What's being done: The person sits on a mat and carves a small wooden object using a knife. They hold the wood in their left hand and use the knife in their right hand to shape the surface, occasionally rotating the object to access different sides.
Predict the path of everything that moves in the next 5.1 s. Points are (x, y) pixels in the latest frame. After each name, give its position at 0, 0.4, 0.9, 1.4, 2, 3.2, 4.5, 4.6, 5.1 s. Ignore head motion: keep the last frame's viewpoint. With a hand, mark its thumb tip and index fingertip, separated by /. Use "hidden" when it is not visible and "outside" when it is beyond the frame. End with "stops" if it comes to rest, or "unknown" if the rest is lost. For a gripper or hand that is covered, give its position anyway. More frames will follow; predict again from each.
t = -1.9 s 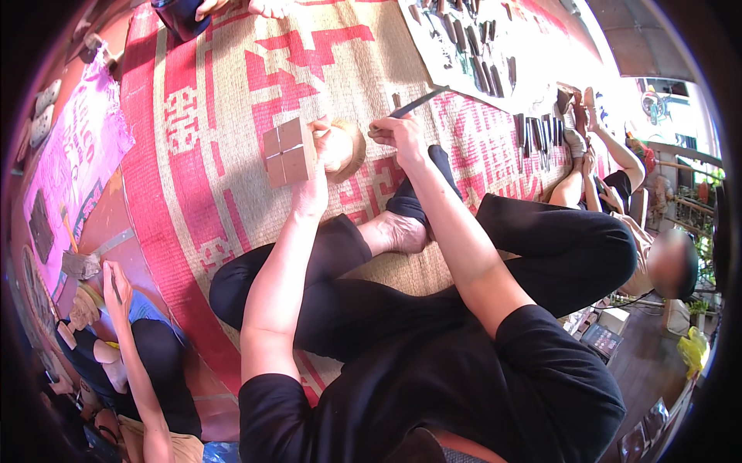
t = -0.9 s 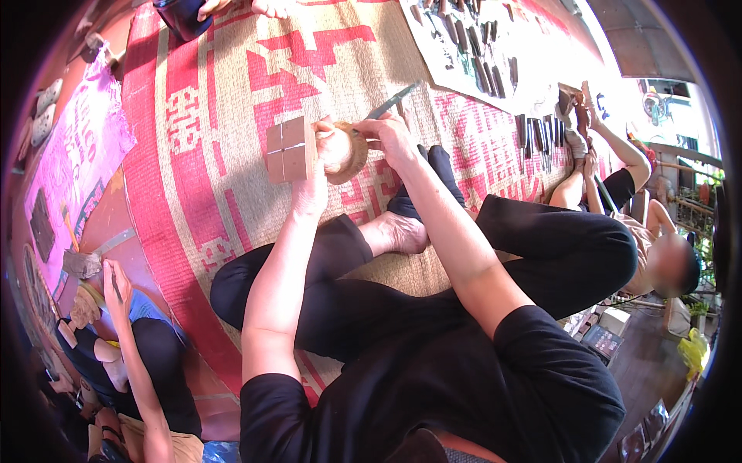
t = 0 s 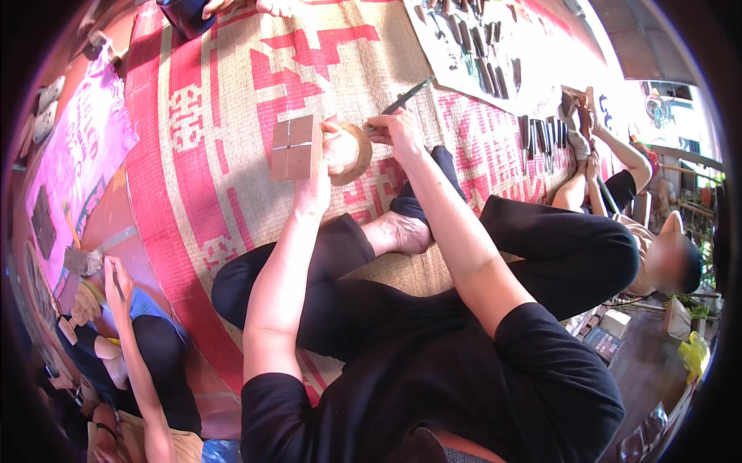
long dark metal carving knife: (400, 102) (400, 103) (407, 111) (405, 111) (414, 111) (412, 107) (406, 118) (415, 120) (427, 111)
left hand: (331, 142)/(331, 133) (330, 138)/(330, 130) (331, 140)/(330, 131) (326, 136)/(325, 128) (311, 131)/(314, 126) (317, 131)/(317, 125) (328, 133)/(325, 126) (315, 130)/(313, 123) (299, 130)/(304, 122)
right hand: (372, 120)/(372, 120) (377, 119)/(374, 121) (382, 122)/(378, 122) (377, 125)/(375, 125) (383, 122)/(382, 122) (383, 119)/(382, 120) (379, 129)/(377, 128) (389, 130)/(386, 129) (399, 119)/(395, 122)

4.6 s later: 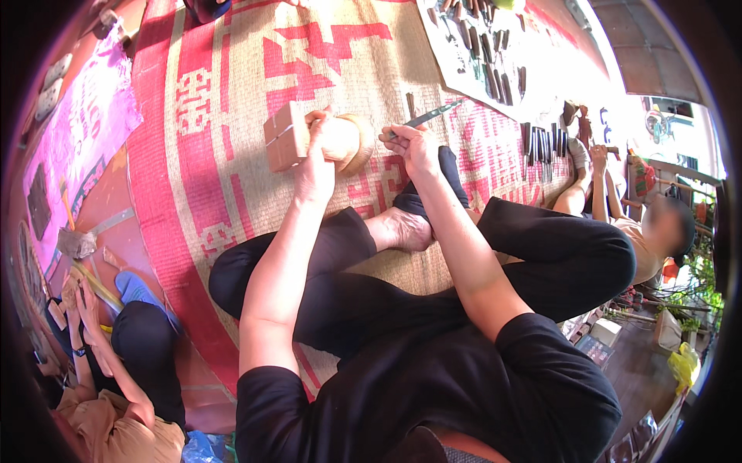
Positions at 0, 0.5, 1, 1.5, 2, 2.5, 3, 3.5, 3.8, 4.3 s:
carved wooden figurine with square block end: (319, 139) (313, 140) (316, 132) (317, 129) (375, 112) (382, 135) (384, 165) (388, 175) stops
long dark metal carving knife: (422, 119) (434, 110) (478, 88) (519, 70) (462, 96) (454, 98) (438, 100) (410, 104) (432, 103) (419, 100)
left hand: (325, 121)/(322, 114) (309, 119)/(313, 113) (297, 117)/(307, 107) (300, 107)/(307, 104) (380, 102)/(368, 92) (406, 140)/(383, 115) (406, 176)/(385, 143) (407, 183)/(390, 153) stops
right hand: (396, 126)/(393, 126) (406, 116)/(402, 120) (573, 31)/(573, 32) (499, 98)/(500, 99) (439, 108)/(436, 111) (431, 111)/(431, 112) (414, 117)/(415, 116) (394, 134)/(393, 128) (409, 120)/(411, 118) (399, 122)/(399, 119)

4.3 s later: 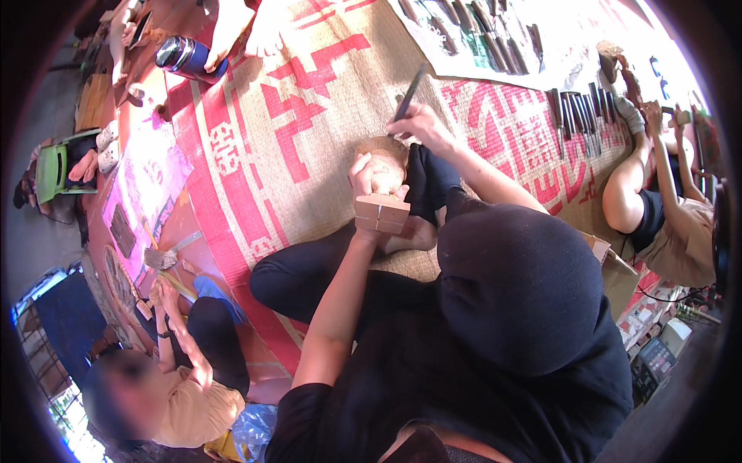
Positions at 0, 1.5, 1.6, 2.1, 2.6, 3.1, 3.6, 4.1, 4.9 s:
long dark metal carving knife: (407, 100) (400, 89) (388, 94) (373, 102) (387, 92) (406, 90) (413, 88) (419, 95) (421, 96)
right hand: (392, 128)/(393, 124) (387, 116)/(388, 114) (379, 125)/(380, 122) (372, 134)/(370, 131) (378, 124)/(380, 121) (392, 115)/(395, 113) (396, 112)/(399, 112) (401, 115)/(403, 115) (403, 117)/(404, 115)

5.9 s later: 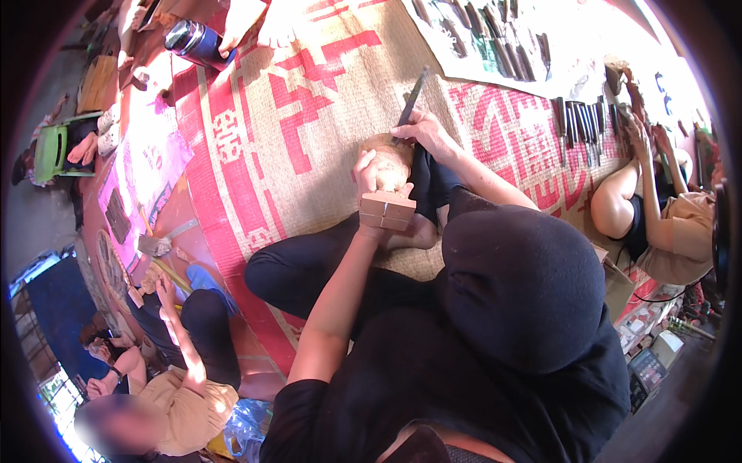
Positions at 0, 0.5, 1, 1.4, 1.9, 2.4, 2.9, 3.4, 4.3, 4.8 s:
long dark metal carving knife: (409, 104) (424, 98) (432, 100) (430, 99) (422, 105) (435, 104) (435, 114) (433, 117) (434, 114) (436, 108)
right hand: (397, 129)/(397, 123) (405, 124)/(405, 120) (409, 119)/(410, 120) (409, 120)/(409, 121) (404, 123)/(405, 123) (416, 126)/(416, 125) (414, 138)/(411, 138) (413, 149)/(409, 143) (414, 137)/(412, 136) (414, 127)/(417, 128)

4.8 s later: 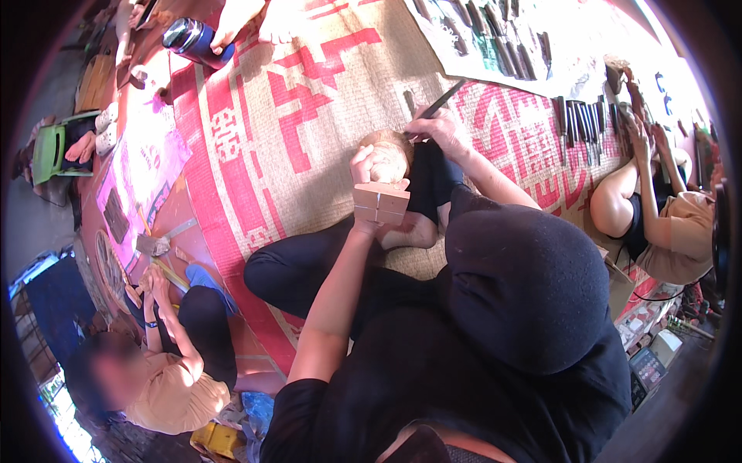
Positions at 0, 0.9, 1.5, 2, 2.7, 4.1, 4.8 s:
long dark metal carving knife: (436, 106) (422, 107) (415, 107) (429, 95) (406, 103) (405, 87) (385, 94)
right hand: (414, 126)/(416, 127) (403, 129)/(406, 130) (399, 127)/(405, 125) (410, 113)/(413, 111) (396, 125)/(398, 120) (389, 112)/(391, 106) (383, 119)/(383, 114)

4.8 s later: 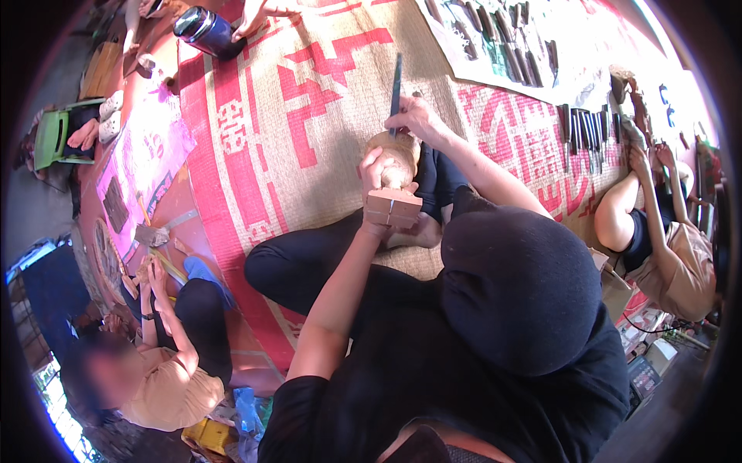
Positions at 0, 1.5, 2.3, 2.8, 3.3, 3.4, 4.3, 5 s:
carved wooden figurine with square block end: (392, 179) (392, 180) (393, 183) (393, 191) stops
long dark metal carving knife: (395, 94) (379, 96) (404, 102) (409, 103) (420, 107) (419, 108) (410, 108) (428, 105)
left hand: (413, 184)/(389, 158) (417, 187)/(391, 161) (377, 187)/(385, 176) (390, 178)/(400, 186) (372, 177)/(396, 186) (367, 176)/(395, 185) stops
right hand: (392, 119)/(392, 113) (377, 123)/(381, 119) (393, 128)/(394, 119) (396, 127)/(395, 122) (402, 128)/(405, 124) (401, 135)/(403, 130) (396, 139)/(396, 134) (408, 130)/(409, 128)

